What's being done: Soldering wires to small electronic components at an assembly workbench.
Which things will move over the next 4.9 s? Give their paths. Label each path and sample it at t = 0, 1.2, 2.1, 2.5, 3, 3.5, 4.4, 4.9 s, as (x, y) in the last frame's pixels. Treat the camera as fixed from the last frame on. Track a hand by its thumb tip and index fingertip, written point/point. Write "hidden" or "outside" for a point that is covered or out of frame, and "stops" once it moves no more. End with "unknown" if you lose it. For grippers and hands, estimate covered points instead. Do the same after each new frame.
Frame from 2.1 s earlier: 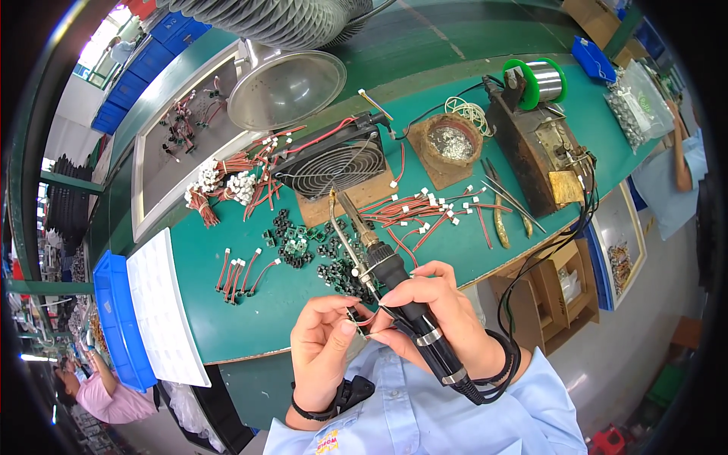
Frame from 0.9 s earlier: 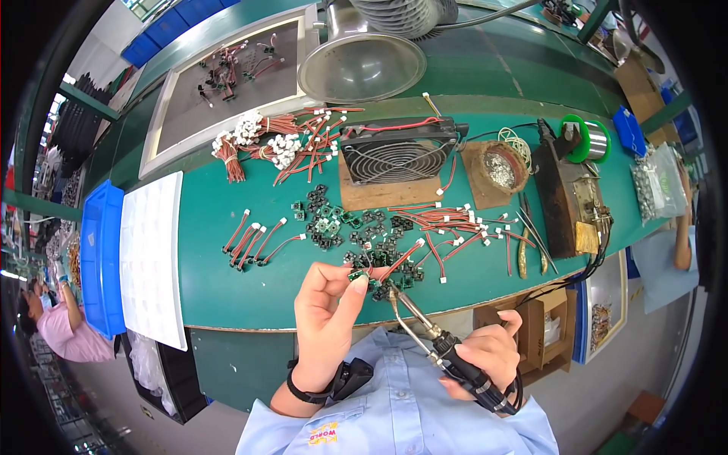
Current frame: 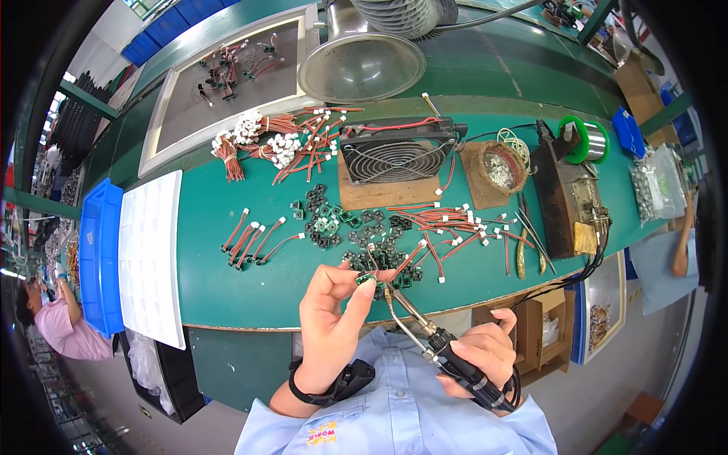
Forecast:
black soldering iron with solder feed tube: (449, 354) (522, 295) (447, 356) (446, 357) (514, 301) (455, 242) (494, 274) (473, 286)
small green circuit board with two red leads: (370, 283) (361, 290) (360, 284) (361, 285) (340, 282) (246, 262) stops
left hand: (367, 285)/(360, 283) (355, 288)/(355, 282) (356, 282)/(350, 285) (358, 284)/(352, 286) (330, 281)/(330, 276) (229, 270)/(221, 265) (401, 294)/(400, 282) (396, 322)/(401, 307)
right hand: (433, 377)/(452, 344) (498, 301)/(522, 280) (436, 385)/(443, 360) (436, 385)/(441, 363) (489, 312)/(516, 296) (436, 252)/(449, 236) (454, 286)/(490, 265) (432, 316)/(465, 285)

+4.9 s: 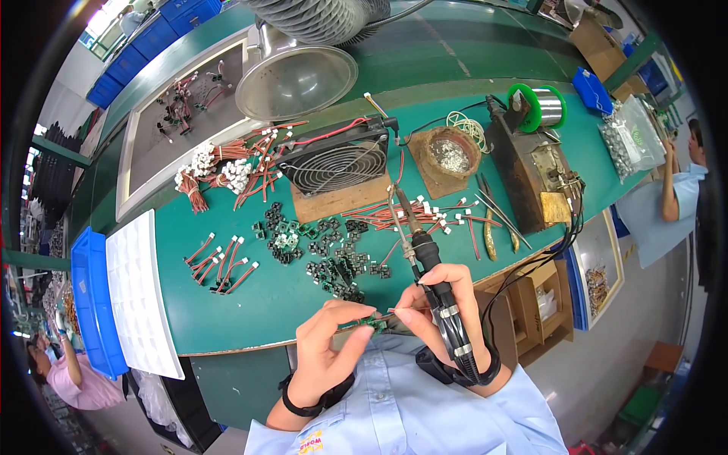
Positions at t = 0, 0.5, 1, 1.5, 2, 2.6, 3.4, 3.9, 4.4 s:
black soldering iron with solder feed tube: (433, 279) (409, 295) (404, 301) (404, 297) (400, 296) (418, 283) (418, 349) stops
small green circuit board with black sockets: (373, 323) (366, 343) (362, 344) (363, 342) (365, 341) (366, 333) (333, 291) stops
red and black wire with white plug: (394, 311) (378, 339) (378, 343) (378, 341) (380, 338) (382, 326) (354, 260) stops
left hand: (364, 324)/(365, 309) (352, 344)/(361, 327) (350, 341)/(362, 328) (351, 339)/(359, 325) (353, 341)/(352, 327) (359, 332)/(349, 321) (331, 293)/(317, 294) (332, 294)/(320, 295) (337, 292)/(322, 294)
right hand: (398, 314)/(424, 279) (378, 344)/(405, 308) (373, 350)/(395, 316) (373, 348)/(395, 313) (377, 346)/(393, 311) (389, 327)/(402, 296) (413, 373)/(413, 355) stops

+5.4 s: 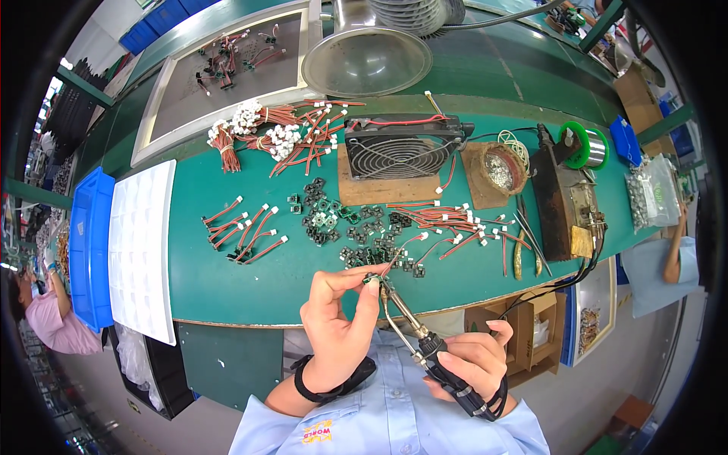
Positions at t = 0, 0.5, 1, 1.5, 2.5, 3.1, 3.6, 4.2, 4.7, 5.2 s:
black soldering iron with solder feed tube: (437, 355) (471, 359) (500, 265) (477, 240) (461, 288) (450, 292) (443, 295) stops
small green circuit board with black sockets: (374, 282) (365, 281) (330, 282) (328, 283) (403, 317) (388, 314) (385, 320) stops
red and black wire with white plug: (399, 250) (397, 249) (363, 251) (357, 254) (420, 291) (410, 305) (402, 314) stops
red and black wire with white plug: hidden hidden hidden hidden (429, 321) (420, 332) (417, 338) stops
left hand: (373, 285)/(359, 282) (362, 282)/(350, 278) (320, 281)/(312, 280) (318, 283)/(313, 277) (397, 324)/(400, 314) (380, 313)/(393, 295) (373, 317)/(385, 301) (373, 319)/(393, 303) (376, 324)/(395, 302) (376, 325)/(393, 303)
right hand: (427, 375)/(433, 359) (446, 385)/(470, 359) (477, 272)/(493, 257) (464, 253)/(471, 243) (424, 323)/(453, 309) (408, 334)/(441, 309) (398, 343)/(434, 318) (399, 345)/(435, 320) unknown

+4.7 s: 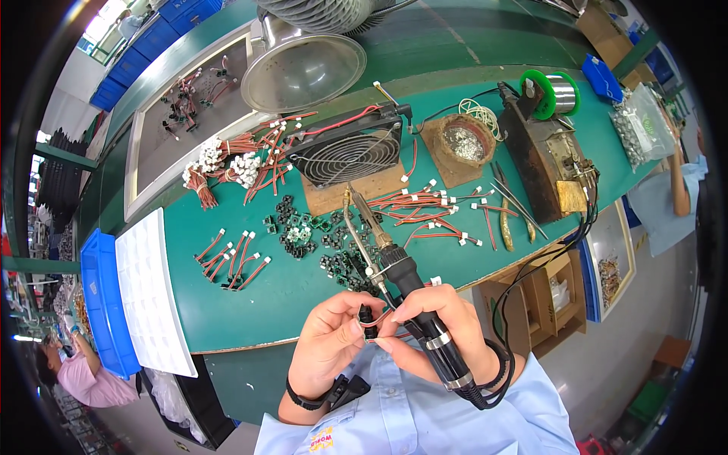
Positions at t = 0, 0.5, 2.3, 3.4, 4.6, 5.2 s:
black soldering iron with solder feed tube: (411, 289) (411, 287) (430, 345) (432, 349) (455, 349) (505, 236)
small green circuit board with black sockets: (367, 321) (367, 321) (339, 287) (337, 290) (330, 291) (314, 304)
red and black wire with white plug: (382, 315) (383, 315) (334, 256) (330, 258) (327, 256) (333, 267)
red and black wire with white plug: (395, 337) (395, 336) (373, 258) (373, 258) (368, 260) (370, 288)
left hand: (353, 327)/(372, 302) (353, 328)/(370, 303) (337, 288)/(326, 290) (336, 293)/(320, 294) (331, 294)/(318, 294) (302, 305)/(303, 305)

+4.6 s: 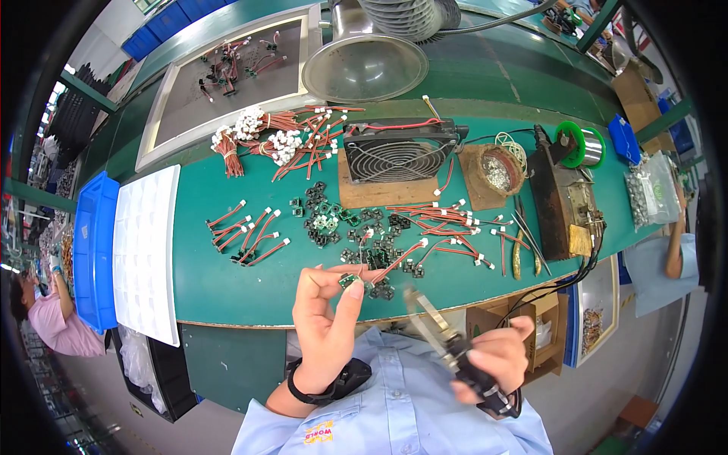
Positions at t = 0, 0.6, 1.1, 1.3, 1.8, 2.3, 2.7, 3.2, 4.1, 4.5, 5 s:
black soldering iron with solder feed tube: (462, 358) (517, 264) (473, 244) (468, 241) (474, 256) (510, 264) (472, 283) (431, 323) (465, 279) (481, 283) (461, 291)
small green circuit board with black sockets: (355, 283) (338, 293) (235, 261) (240, 258) stops
red and black wire with white plug: (363, 248) (368, 260) (258, 243) stops
red and black wire with white plug: (398, 260) (396, 287) (268, 253) stops
small green circuit board with black sockets: hidden hidden hidden hidden hidden hidden hidden (394, 342) (378, 293) (382, 284) (403, 326)
red and black wire with white plug: hidden hidden hidden hidden (448, 255) (461, 258) (440, 293) (405, 342) hidden hidden (423, 326)
left hand: (358, 286)/(345, 283) (329, 292)/(328, 292) (243, 265)/(236, 261) (247, 263)/(231, 253) (406, 294)/(410, 277) (430, 263)/(433, 257) (441, 300)/(449, 295) (386, 338)/(388, 331) (379, 310)/(393, 298) (384, 301)/(386, 282) (394, 325)/(404, 308)
right hand: (449, 373)/(468, 351) (497, 263)/(510, 245) (458, 258)/(466, 245) (460, 262)/(463, 239) (460, 272)/(465, 259) (489, 276)/(505, 266) (460, 306)/(473, 294) (408, 347)/(415, 338) (437, 298)/(459, 281) (443, 307)/(474, 291) (423, 331)/(456, 308)

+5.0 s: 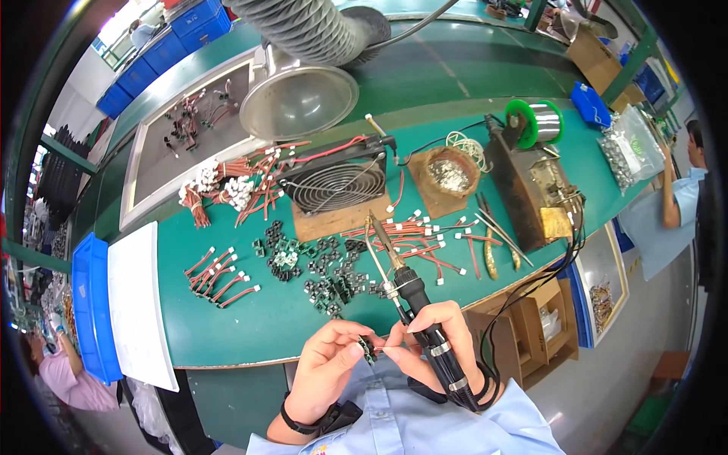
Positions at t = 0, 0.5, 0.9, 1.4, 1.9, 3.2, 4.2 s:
black soldering iron with solder feed tube: (419, 305) (398, 312) (397, 310) (397, 311) (397, 310) (434, 358) (427, 364)
small green circuit board with black sockets: (367, 349) (363, 354) (364, 354) (365, 354) (365, 353) (354, 309) (354, 311)
red and black wire with white plug: (384, 347) (375, 352) (375, 351) (378, 351) (379, 351) (383, 283) (383, 285)
right hand: (387, 352)/(415, 323) (369, 362)/(394, 333) (373, 360)/(392, 333) (375, 358)/(392, 332) (376, 357)/(391, 333) (425, 379)/(430, 353) (421, 386)/(421, 365)

